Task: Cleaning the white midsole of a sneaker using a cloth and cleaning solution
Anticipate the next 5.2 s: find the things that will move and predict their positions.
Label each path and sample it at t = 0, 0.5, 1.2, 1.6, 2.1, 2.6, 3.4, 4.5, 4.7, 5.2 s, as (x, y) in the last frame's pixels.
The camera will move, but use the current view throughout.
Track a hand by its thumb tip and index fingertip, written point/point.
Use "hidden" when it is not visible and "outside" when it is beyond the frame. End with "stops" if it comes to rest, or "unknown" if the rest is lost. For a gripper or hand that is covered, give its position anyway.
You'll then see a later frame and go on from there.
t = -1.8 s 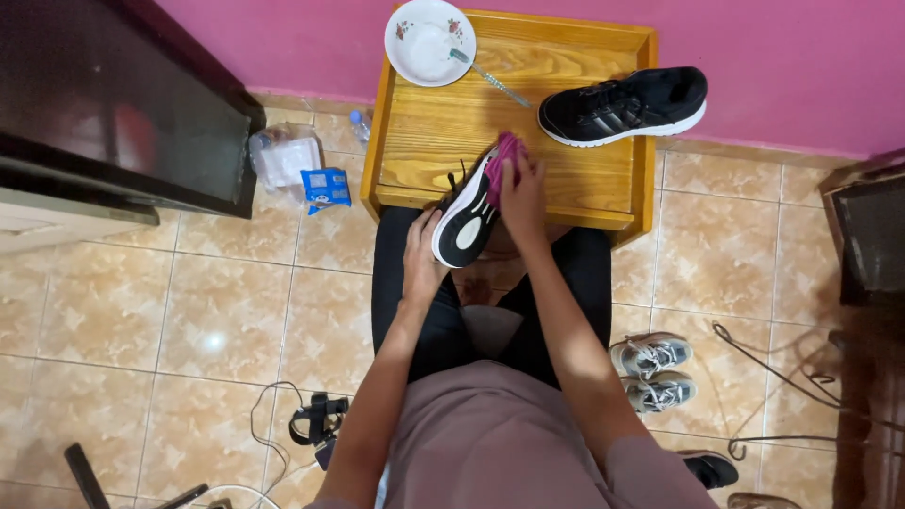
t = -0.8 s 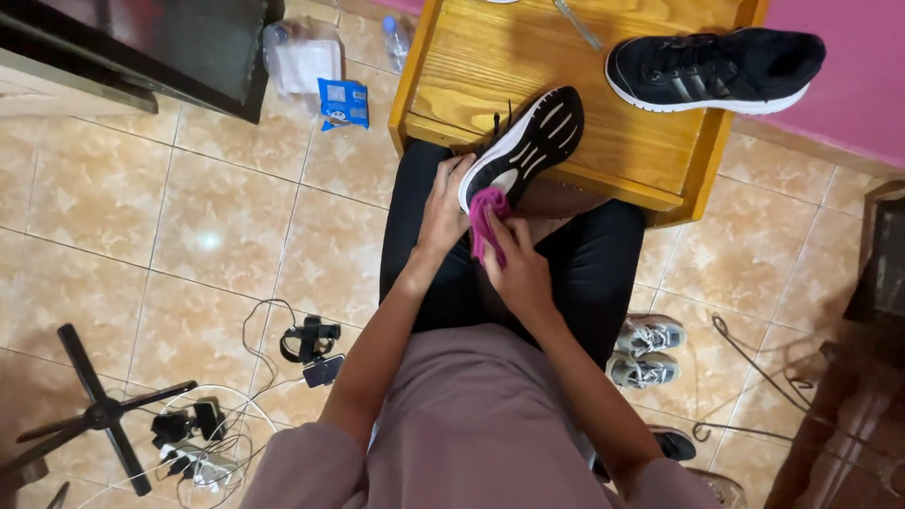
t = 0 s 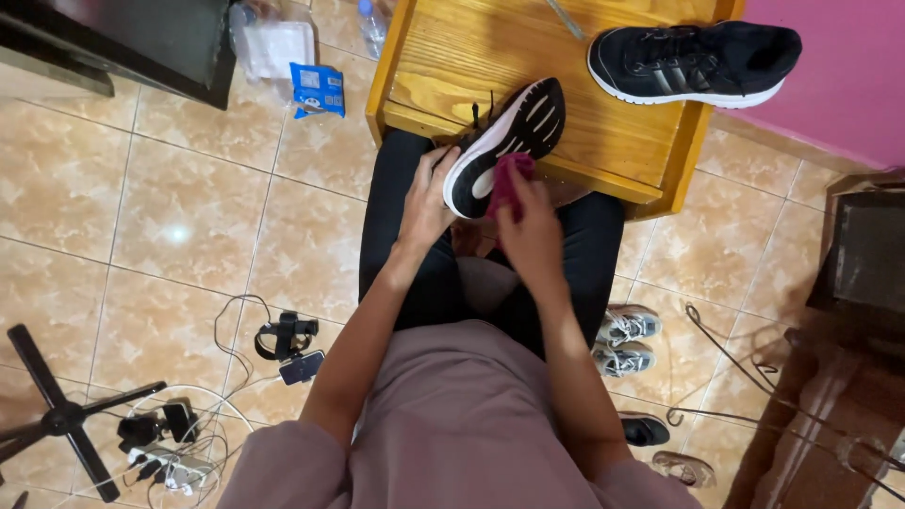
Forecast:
magenta cleaning cloth: (511, 181) (489, 206) (483, 227) (508, 187) (509, 133) (592, 178) (582, 171) (513, 102) (527, 116) (595, 88)
left hand: (469, 199)/(459, 145) (470, 194)/(456, 144) (466, 191)/(462, 146) (468, 196)/(454, 143) (469, 197)/(453, 144) (479, 191)/(447, 137) (491, 189)/(448, 135) (469, 199)/(451, 147) (476, 196)/(451, 144) (467, 194)/(452, 139)
right hand: (504, 203)/(507, 163) (503, 228)/(478, 204) (483, 235)/(482, 207) (509, 200)/(517, 166) (495, 160)/(490, 135) (610, 195)/(624, 158) (613, 169)/(590, 146) (535, 134)/(499, 105) (536, 150)/(509, 125) (617, 105)/(601, 75)

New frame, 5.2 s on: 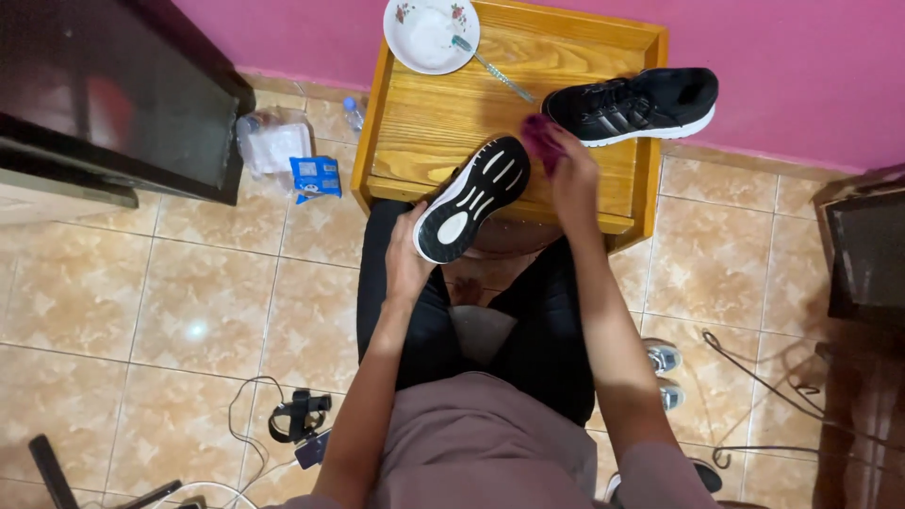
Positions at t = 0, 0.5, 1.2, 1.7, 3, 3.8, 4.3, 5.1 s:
magenta cleaning cloth: (542, 141) (485, 179) (516, 181) (509, 137) (466, 144) (530, 224) (462, 180) (474, 178)
right hand: (563, 153)/(544, 131) (495, 204)/(469, 183) (525, 210)/(519, 180) (518, 172)/(510, 134) (470, 159)/(481, 128) (536, 232)/(529, 215) (476, 204)/(470, 173) (485, 209)/(484, 179)

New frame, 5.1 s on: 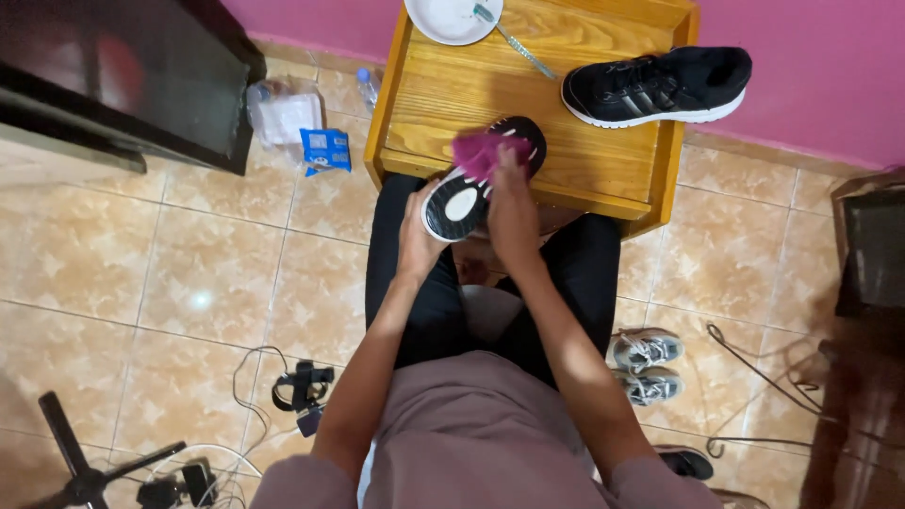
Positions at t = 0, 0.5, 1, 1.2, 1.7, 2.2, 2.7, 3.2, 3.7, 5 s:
magenta cleaning cloth: (486, 153) (489, 233) (466, 172) (456, 217) (527, 134) (490, 223) (492, 133) (479, 206) (458, 229) (518, 132)
right hand: (497, 185)/(497, 154) (504, 226)/(495, 216) (480, 199)/(480, 174) (478, 235)/(479, 215) (535, 167)/(534, 145) (504, 229)/(498, 219) (500, 175)/(499, 150) (503, 220)/(492, 211) (474, 250)/(469, 235) (523, 148)/(528, 129)

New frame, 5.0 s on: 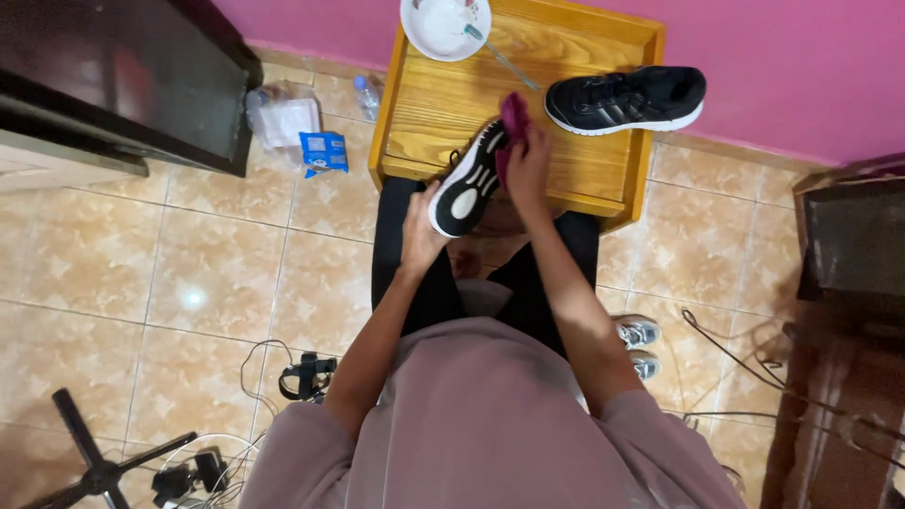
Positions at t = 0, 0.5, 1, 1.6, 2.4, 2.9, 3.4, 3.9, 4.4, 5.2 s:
black sneaker with white midsole: (471, 177) (475, 167) (476, 171) (472, 176) (469, 169) (468, 166) (474, 170) (502, 109) (626, 35) (648, 46)
magenta cleaning cloth: (512, 127) (459, 204) (464, 222) (492, 176) (500, 158) (494, 141) (494, 170) (542, 218) (549, 234) (533, 239)
left hand: (463, 226)/(438, 177) (464, 224)/(433, 179) (454, 224)/(438, 182) (461, 228)/(435, 180) (469, 216)/(435, 177) (470, 215)/(431, 177) (474, 218)/(437, 176) (521, 126)/(489, 69) (656, 54)/outside (662, 138)/(701, 88)
right hand: (517, 142)/(522, 125) (487, 214)/(472, 202) (486, 238)/(473, 226) (515, 188)/(505, 172) (486, 201)/(479, 180) (500, 161)/(492, 145) (492, 197)/(485, 174) (565, 220)/(569, 199) (576, 240)/(570, 220) (561, 241)/(555, 224)

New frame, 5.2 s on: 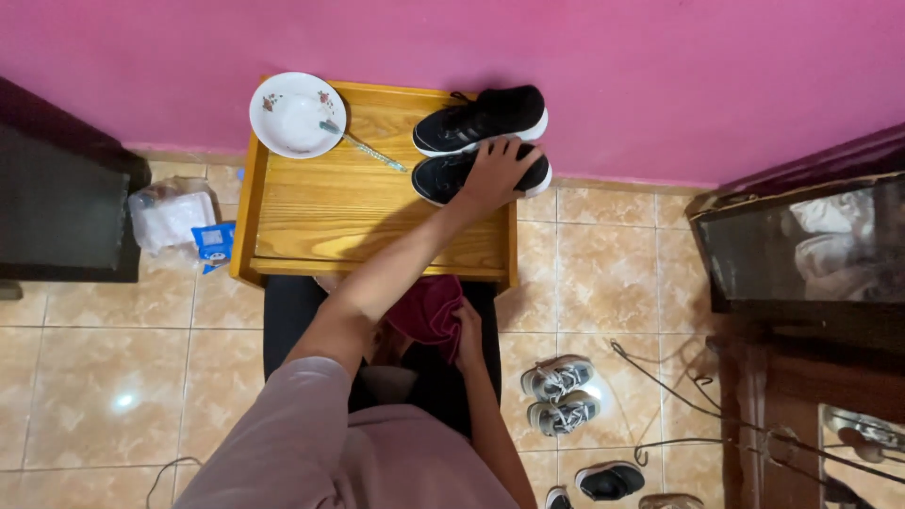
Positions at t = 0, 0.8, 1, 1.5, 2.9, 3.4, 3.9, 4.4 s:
black sneaker with white midsole: (481, 173) (337, 258) (336, 268) (345, 269) (349, 257) (345, 271) (350, 267) (353, 255)
magenta cleaning cloth: (426, 311) (400, 249) (371, 203) (342, 240) (349, 286) (371, 214) (368, 199) (350, 314)
left hand: (523, 195)/(541, 147) (346, 310)/(302, 279) (349, 313)/(308, 279) (352, 311)/(318, 278) (356, 313)/(313, 271) (358, 309)/(314, 269) (358, 313)/(319, 271) (349, 308)/(318, 269)
right hand: (453, 308)/(446, 291) (394, 253)/(408, 224) (368, 222)/(360, 205) (355, 265)/(327, 245) (355, 321)/(330, 296) (358, 237)/(356, 211) (372, 200)/(359, 180) (345, 340)/(326, 299)

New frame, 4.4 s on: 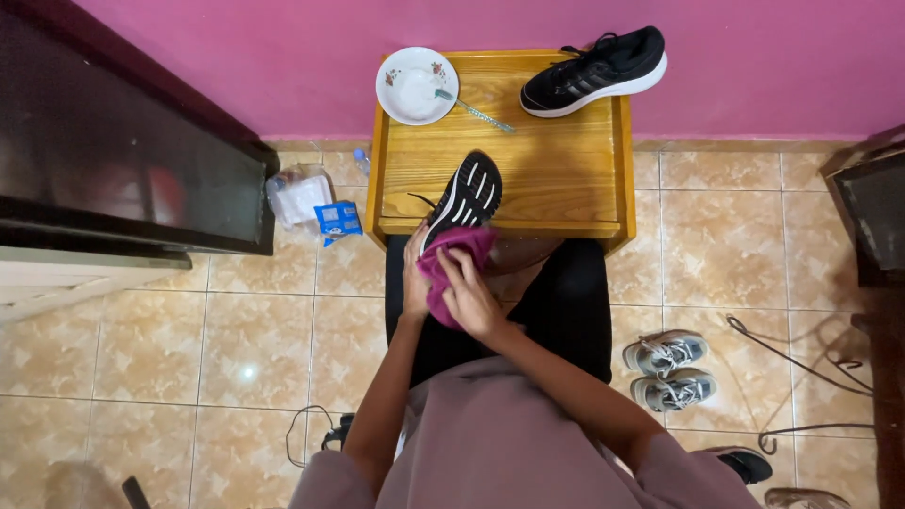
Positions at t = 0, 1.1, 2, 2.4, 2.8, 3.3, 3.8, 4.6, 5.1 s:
black sneaker with white midsole: (462, 206) (580, 123) (606, 113) (610, 111) (601, 117) stops
magenta cleaning cloth: (455, 264) (527, 260) (528, 271) (520, 269) (525, 270) (492, 230) (488, 196) (505, 199) (504, 185)
left hand: (450, 264)/(428, 224) (570, 158)/(585, 102) (649, 127)/(686, 67) (537, 161)/(544, 126) (523, 210)/(522, 189) (474, 215)/(469, 207) (506, 219)/(490, 206) (490, 209)/(484, 190) (471, 179)/(461, 169)
right hand: (449, 289)/(436, 249) (544, 258)/(542, 241) (538, 264)/(530, 251) (536, 261)/(529, 254) (544, 255)/(537, 246) (508, 221)/(507, 203) (520, 200)/(524, 180) (540, 204)/(539, 160) (569, 167)/(568, 146)

